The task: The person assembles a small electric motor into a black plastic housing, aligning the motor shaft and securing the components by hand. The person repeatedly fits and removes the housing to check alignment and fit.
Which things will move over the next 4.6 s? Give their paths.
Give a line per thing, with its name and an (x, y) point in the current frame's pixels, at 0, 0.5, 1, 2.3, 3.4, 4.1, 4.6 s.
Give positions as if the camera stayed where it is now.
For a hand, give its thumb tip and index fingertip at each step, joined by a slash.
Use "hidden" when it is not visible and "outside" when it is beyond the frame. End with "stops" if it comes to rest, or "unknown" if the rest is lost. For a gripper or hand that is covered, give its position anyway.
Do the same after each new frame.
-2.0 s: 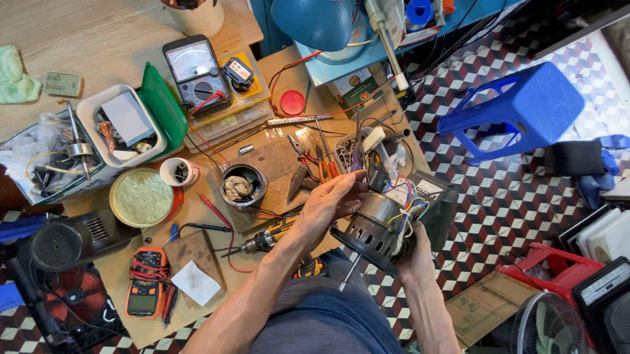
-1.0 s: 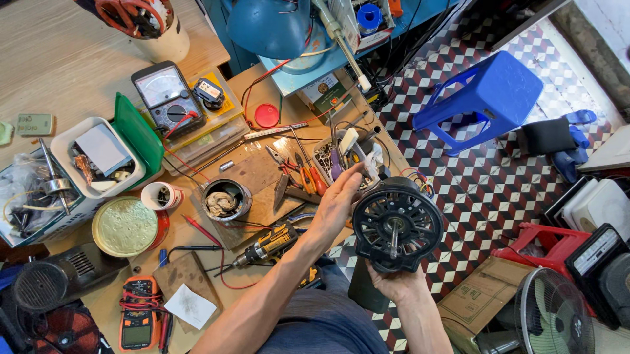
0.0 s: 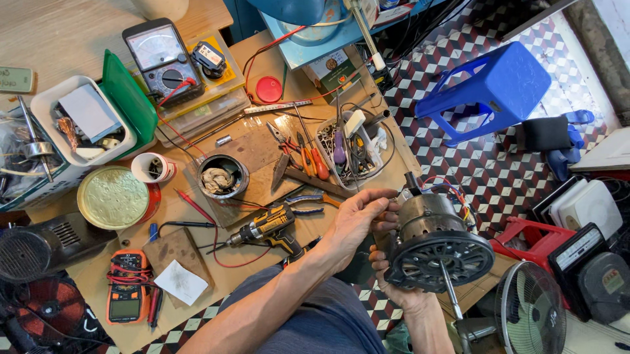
fan motor assembly with black plastic housing: (431, 236) (403, 235) (395, 240) (402, 205) (380, 228) (374, 238) (380, 241)
left hand: (380, 199)/(391, 194) (395, 170)/(382, 187) (387, 178)/(379, 186) (351, 176)/(351, 171) (372, 179)/(378, 175) (371, 185)/(373, 185) (374, 187)/(375, 187)
right hand: (408, 243)/(377, 243) (394, 240)/(380, 236) (396, 248)/(379, 241) (395, 217)/(372, 216) (406, 235)/(385, 227) stops

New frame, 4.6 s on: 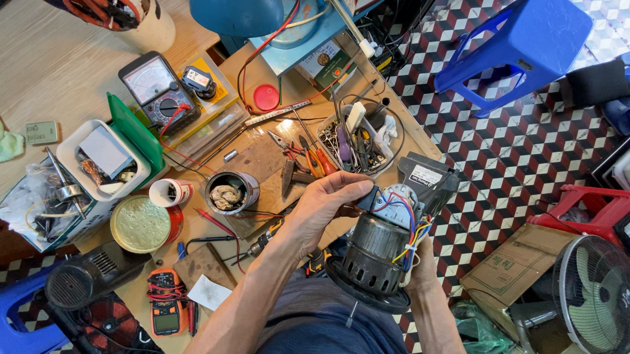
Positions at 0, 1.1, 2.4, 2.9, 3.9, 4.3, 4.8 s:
fan motor assembly with black plastic housing: (382, 238) (376, 230) (379, 186) (378, 185) (388, 185) (411, 183) (409, 194)
left hand: (363, 186)/(367, 184) (346, 181)/(356, 182) (345, 153)/(353, 147) (339, 159)/(349, 150) (335, 142)/(355, 145) (348, 187)/(360, 167) (360, 208)/(360, 181)
right hand: (417, 225)/(391, 224) (413, 206)/(399, 205) (416, 160)/(402, 155) (414, 155)/(403, 151) (429, 153)/(410, 154) (428, 177)/(414, 171) (417, 198)/(398, 195)

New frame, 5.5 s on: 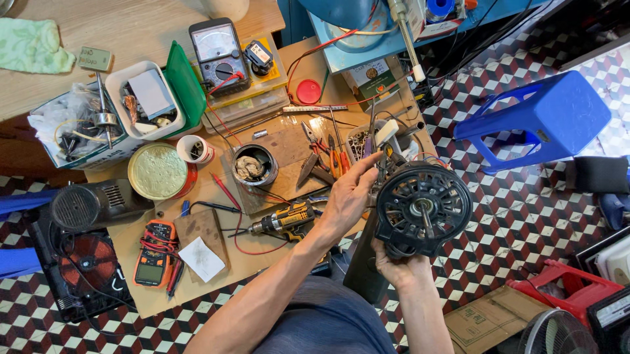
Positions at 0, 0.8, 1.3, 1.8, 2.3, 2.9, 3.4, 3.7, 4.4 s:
fan motor assembly with black plastic housing: (418, 208) (420, 210) (416, 209) (414, 210) (411, 216) (401, 237) (392, 262) (389, 268) (387, 279)
left hand: (373, 171)/(378, 155) (384, 152)/(395, 154) (382, 150)/(393, 153) (381, 155)/(388, 152) (375, 152)/(393, 154) (365, 181)/(376, 180) (357, 207)/(366, 198) (355, 214)/(364, 210) (357, 229)/(362, 226)
right hand: (411, 222)/(394, 218) (407, 229)/(392, 230) (408, 227)/(387, 223) (408, 225)/(388, 222) (397, 227)/(377, 230) (415, 235)/(390, 235) (416, 250)/(403, 247) (409, 243)/(392, 251) (410, 247)/(395, 253)

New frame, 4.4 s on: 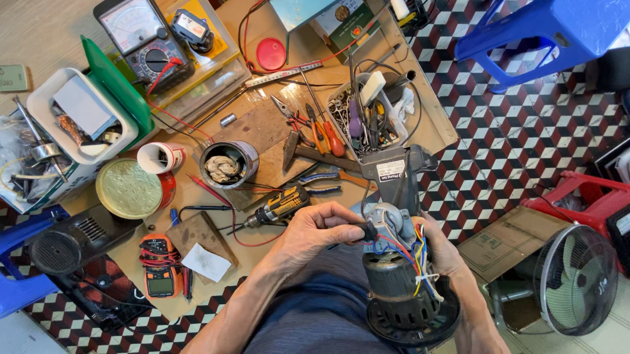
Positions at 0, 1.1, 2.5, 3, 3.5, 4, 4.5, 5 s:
fan motor assembly with black plastic housing: (396, 265) (399, 248) (411, 209) (399, 183) (403, 168) (404, 169) (389, 179) (394, 181)
left hand: (355, 234)/(360, 224) (364, 205)/(374, 202) (386, 145)/(390, 154) (327, 127)/(341, 116) (351, 147)/(357, 127) (351, 149)/(354, 132) (349, 155)/(355, 133) (350, 155)/(354, 134)
right hand: (418, 216)/(402, 222) (419, 208)/(409, 200) (431, 188)/(410, 186) (413, 184)/(392, 183) (399, 183)/(379, 180) (400, 187)/(378, 184) (394, 189)/(378, 185) (401, 190)/(385, 186)

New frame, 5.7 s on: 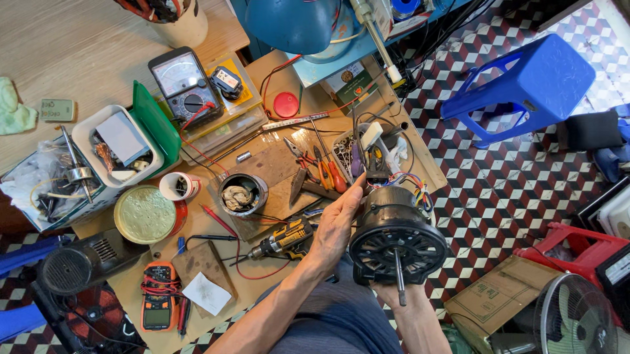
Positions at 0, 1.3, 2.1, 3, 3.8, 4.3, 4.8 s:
fan motor assembly with black plastic housing: (394, 234) (402, 252) (287, 284) (328, 196) (268, 256) (189, 267) (187, 227)
left hand: (354, 192)/(366, 176) (369, 206)/(375, 194) (196, 296)/(206, 263) (262, 210)/(259, 197) (168, 352)/(168, 315) (107, 321)/(116, 296) (154, 231)/(157, 222)
right hand: (406, 235)/(384, 234) (420, 248)/(404, 243) (307, 220)/(297, 231) (308, 156)/(291, 171) (250, 199)/(241, 220) (170, 220)/(165, 242) (285, 172)/(269, 172)

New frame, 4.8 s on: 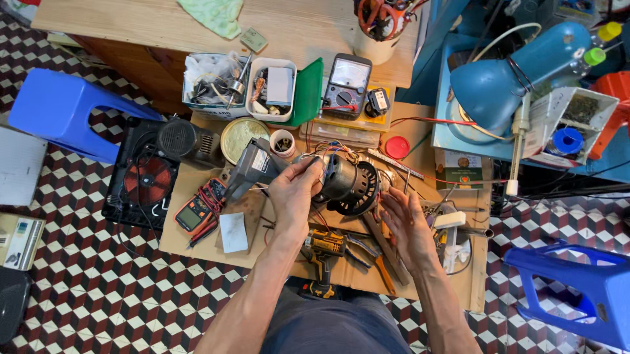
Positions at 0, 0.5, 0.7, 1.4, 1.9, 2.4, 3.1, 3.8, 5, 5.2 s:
fan motor assembly with black plastic housing: (333, 179) (335, 176) (339, 180) (326, 181) (334, 176) (339, 178) (336, 173) (341, 176) (416, 191) (420, 188)
left hand: (317, 164)/(316, 161) (325, 164)/(324, 162) (331, 172)/(328, 168) (300, 189)/(308, 189) (341, 193)/(332, 175) (327, 195)/(319, 184) (311, 180)/(305, 166) (319, 173)/(314, 163) (389, 174)/(372, 170) (388, 167)/(373, 163)
right hand: (417, 198)/(390, 191) (403, 215)/(392, 212) (381, 221)/(390, 207) (337, 177)/(343, 155) (342, 163)/(347, 152) (350, 154)/(354, 147) (357, 150)/(359, 142) (382, 155)/(371, 146) (434, 199)/(435, 185) (434, 204)/(432, 188)

